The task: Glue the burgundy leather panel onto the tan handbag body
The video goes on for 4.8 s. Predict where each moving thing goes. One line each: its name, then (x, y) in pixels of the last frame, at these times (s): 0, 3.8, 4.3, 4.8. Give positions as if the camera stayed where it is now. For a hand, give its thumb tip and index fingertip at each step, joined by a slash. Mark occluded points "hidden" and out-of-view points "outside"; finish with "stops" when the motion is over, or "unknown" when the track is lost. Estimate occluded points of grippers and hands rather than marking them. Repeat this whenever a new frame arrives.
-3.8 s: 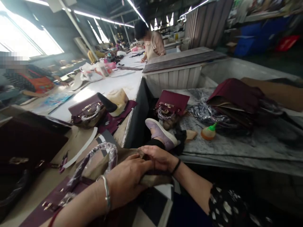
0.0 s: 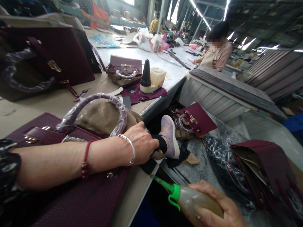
burgundy and tan handbag: (88, 161) (77, 170) (70, 166) (70, 140)
glue bottle with green nozzle: (195, 202) hidden hidden outside
left hand: (151, 151)/(148, 150) (154, 137)/(151, 133) (155, 131)/(153, 128) (161, 115)/(158, 109)

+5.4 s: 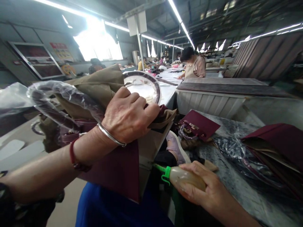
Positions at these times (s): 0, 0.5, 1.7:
burgundy and tan handbag: (107, 129) (110, 120) (104, 127)
glue bottle with green nozzle: (184, 178) (180, 170) (173, 160)
left hand: (152, 113)/(148, 114) (152, 113)/(146, 112) (137, 125)/(139, 126)
right hand: (182, 184)/(177, 172) (179, 174)/(174, 163) (173, 162)/(169, 155)

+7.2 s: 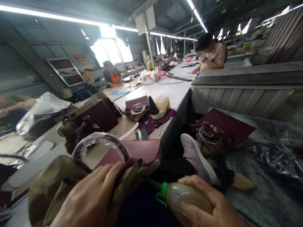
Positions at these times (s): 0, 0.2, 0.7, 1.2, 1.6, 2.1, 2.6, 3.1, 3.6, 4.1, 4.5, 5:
burgundy and tan handbag: (107, 170) (94, 166) (102, 147) (118, 146) (120, 147) (124, 144) (126, 142) stops
glue bottle with green nozzle: (186, 200) (189, 190) (189, 179) (197, 174) (179, 159) (170, 140) (167, 139) (167, 142) (167, 148) (165, 158) (165, 152) (165, 155)
left hand: (117, 187)/(123, 167) (123, 161)/(126, 154) (125, 134)/(124, 126) (137, 143)/(135, 136) (136, 151)/(135, 143) (136, 153)/(135, 144) (136, 154)/(134, 147) (136, 154)/(134, 147) stops
right hand: (184, 206)/(177, 190) (188, 190)/(182, 178) (198, 172)/(182, 159) (202, 167)/(192, 158) (177, 157)/(176, 152) (169, 142)/(168, 136) (166, 142)/(164, 135) (166, 144)/(164, 138) (166, 151)/(165, 145) (165, 161)/(161, 153) (166, 155)/(163, 148) unknown

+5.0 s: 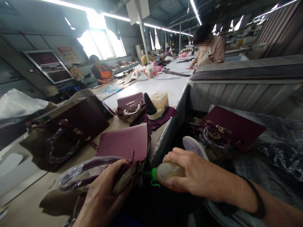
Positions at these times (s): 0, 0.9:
glue bottle with green nozzle: (169, 172) (169, 183)

